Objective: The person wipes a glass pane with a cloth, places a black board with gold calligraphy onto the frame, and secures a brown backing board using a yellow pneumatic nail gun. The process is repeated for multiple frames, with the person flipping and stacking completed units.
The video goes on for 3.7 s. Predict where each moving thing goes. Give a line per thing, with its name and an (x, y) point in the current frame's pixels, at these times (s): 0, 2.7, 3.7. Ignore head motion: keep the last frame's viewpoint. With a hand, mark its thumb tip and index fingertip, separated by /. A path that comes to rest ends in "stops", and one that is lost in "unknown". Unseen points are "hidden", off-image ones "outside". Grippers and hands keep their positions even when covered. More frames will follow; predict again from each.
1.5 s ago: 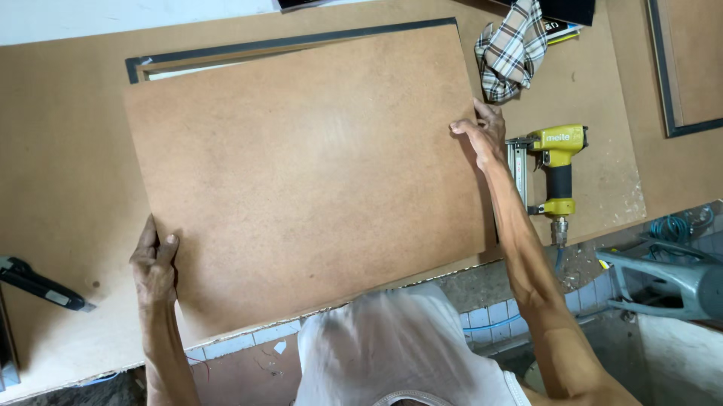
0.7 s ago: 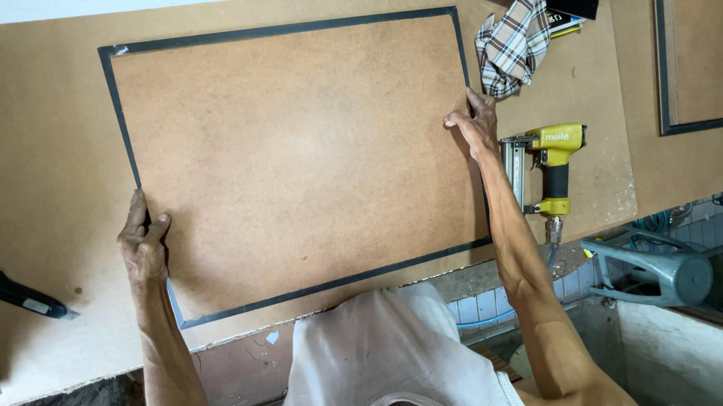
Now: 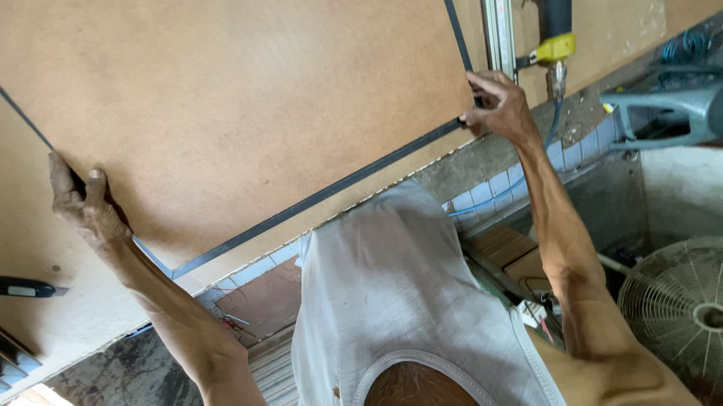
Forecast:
brown backing board: (254, 73) (236, 45) (257, 46)
yellow pneumatic nail gun: (544, 23) (544, 23) outside
left hand: (101, 173)/(57, 149) (323, 197)/(273, 128) outside
right hand: (461, 121)/(471, 74) outside (552, 22)/(547, 10)

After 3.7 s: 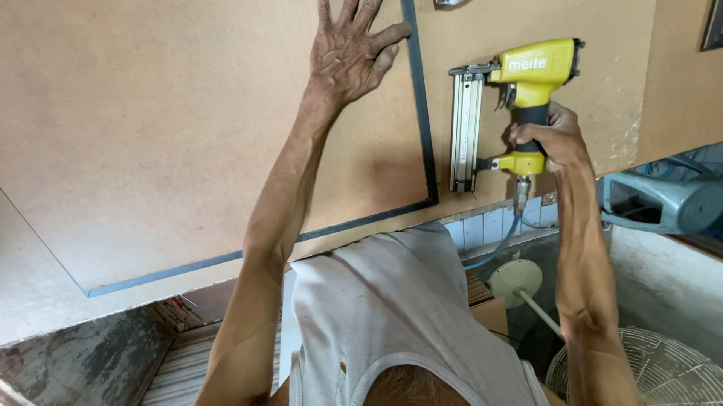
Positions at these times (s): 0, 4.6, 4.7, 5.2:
yellow pneumatic nail gun: (525, 101) (469, 31) (442, 17) outside
left hand: (400, 43)/(411, 26) outside outside (164, 5)/outside
right hand: (517, 129)/(518, 113) (456, 71)/(450, 40) (432, 46)/(427, 15) outside

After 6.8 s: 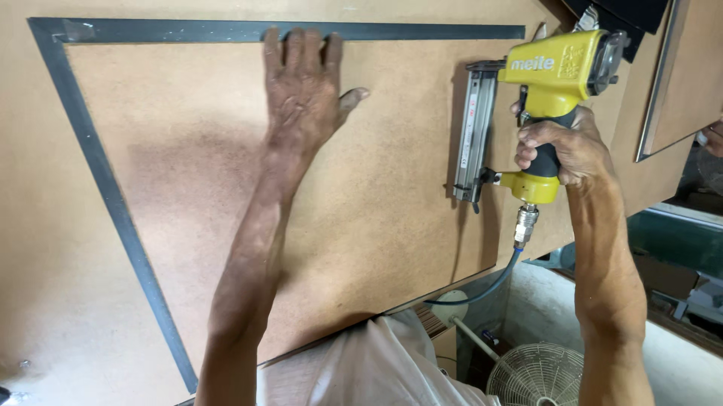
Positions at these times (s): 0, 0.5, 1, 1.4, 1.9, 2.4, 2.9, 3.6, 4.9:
yellow pneumatic nail gun: (544, 115) (559, 100) (558, 92) (560, 98) (566, 164) (538, 229) (595, 225) (576, 264) (564, 252)
small yellow box of nails: (603, 60) (603, 60) (603, 60) (603, 60) (603, 60) (603, 60) (603, 60) (586, 62) (536, 130)
left hand: (368, 91)/(330, 35) (438, 90)/(431, 45) (443, 90)/(434, 46) (443, 90)/(435, 46) (455, 108)/(447, 69) (469, 204)/(467, 210) (536, 138)/(518, 142) (555, 60)/(557, 51) (531, 98)/(535, 94)
right hand: (526, 135)/(519, 110) (546, 118)/(536, 93) (540, 109)/(534, 87) (548, 117)/(541, 92) (562, 187)/(547, 158) (534, 241)/(531, 211) (596, 224)/(597, 210) (571, 267)/(570, 252) (560, 258)/(557, 236)

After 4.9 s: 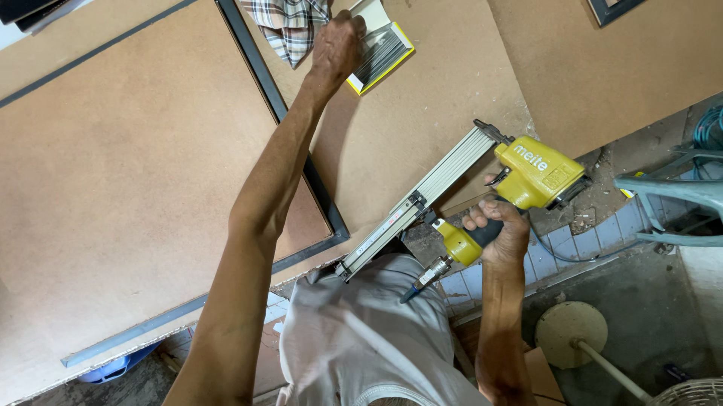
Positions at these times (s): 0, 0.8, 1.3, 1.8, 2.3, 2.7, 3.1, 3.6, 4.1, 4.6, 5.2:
yellow pneumatic nail gun: (503, 197) (466, 174) (445, 170) (456, 164) (398, 142) (311, 168) (345, 156) (366, 66) (300, 36) outside (225, 20)
small yellow box of nails: (380, 56) (375, 41) stops
strip of gray nails: hidden (410, 126) (383, 140) hidden hidden hidden hidden hidden hidden hidden hidden
left hand: (364, 26)/(367, 18) (401, 133)/(401, 130) (382, 160)/(379, 156) (293, 210)/(303, 194) (182, 295)/(221, 266) (143, 236)/(147, 209) (165, 144)/(124, 113) (261, 50)/(241, 8) (190, 75)/(158, 50) (179, 63)/(152, 60) (184, 70)/(159, 51)
right hand: (492, 207)/(492, 178) (459, 182)/(453, 156) (434, 181)/(427, 155) (446, 178)/(433, 150) (393, 160)/(377, 129) (311, 201)/(302, 151) (341, 194)/(349, 166) (392, 76)/(370, 39) (299, 66)/(299, 53) (244, 21)/(244, 5) (225, 47)/(222, 28)

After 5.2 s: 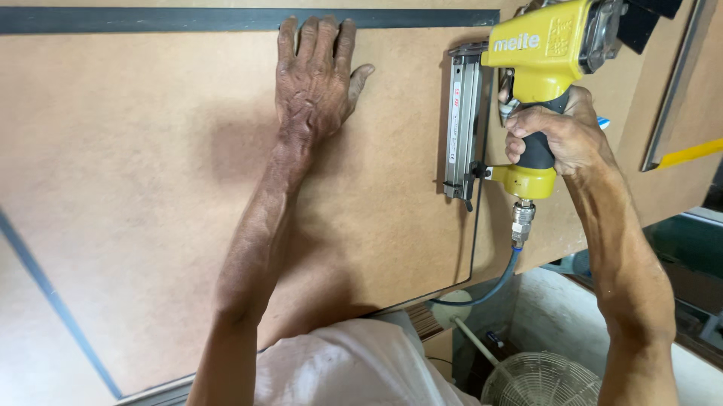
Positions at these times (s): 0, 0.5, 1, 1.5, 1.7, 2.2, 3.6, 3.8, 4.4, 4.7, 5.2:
yellow pneumatic nail gun: (533, 104) (432, 87) (433, 70) (429, 72) (426, 74) (408, 87) (111, 94) (91, 92) (90, 94) (94, 93) (154, 232)
left hand: (371, 65)/(343, 21) (265, 88)/(207, 14) (266, 89)/(218, 18) (265, 88)/(218, 17) (265, 87)/(220, 17) (261, 90)/(215, 14) (162, 173)/(56, 119) (150, 171)/(66, 120) (134, 173)/(60, 122) (133, 171)/(58, 120) (161, 257)/(100, 228)
right hand: (517, 125)/(507, 96) (421, 114)/(409, 83) (419, 100)/(410, 70) (411, 100)/(406, 69) (407, 101)/(403, 69) (391, 115)/(386, 82) (136, 145)/(110, 109) (122, 147)/(94, 109) (121, 145)/(87, 109) (123, 142)/(91, 107) (176, 277)/(153, 235)

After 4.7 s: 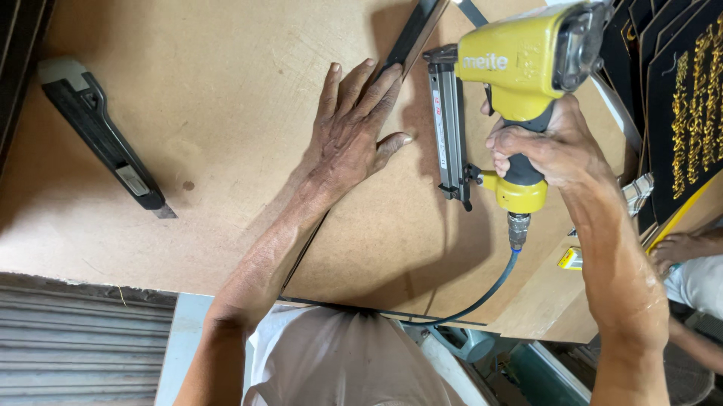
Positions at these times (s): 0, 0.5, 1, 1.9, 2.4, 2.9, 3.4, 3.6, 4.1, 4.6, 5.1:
yellow pneumatic nail gun: (517, 113) (455, 200) (451, 199) (395, 286) (396, 290) (427, 317) (409, 325) (410, 331) (402, 338) (421, 324) (413, 329)
left hand: (411, 140)/(398, 78) (364, 205)/(350, 159) (369, 204)/(356, 156) (325, 269)/(309, 232) (326, 264)/(311, 230) (332, 277)/(330, 231) (336, 269)/(355, 254) (342, 276)/(358, 257) (339, 274)/(354, 251) (334, 264)/(355, 250) (333, 265)/(356, 249)
right hand: (496, 142)/(490, 111) (440, 236)/(436, 198) (439, 233)/(433, 196) (386, 317)/(381, 273) (384, 323)/(382, 284) (416, 344)/(419, 334) (390, 352)/(392, 323) (389, 355)/(392, 324) (393, 363)/(393, 357) (398, 351)/(401, 322) (392, 357)/(395, 327)

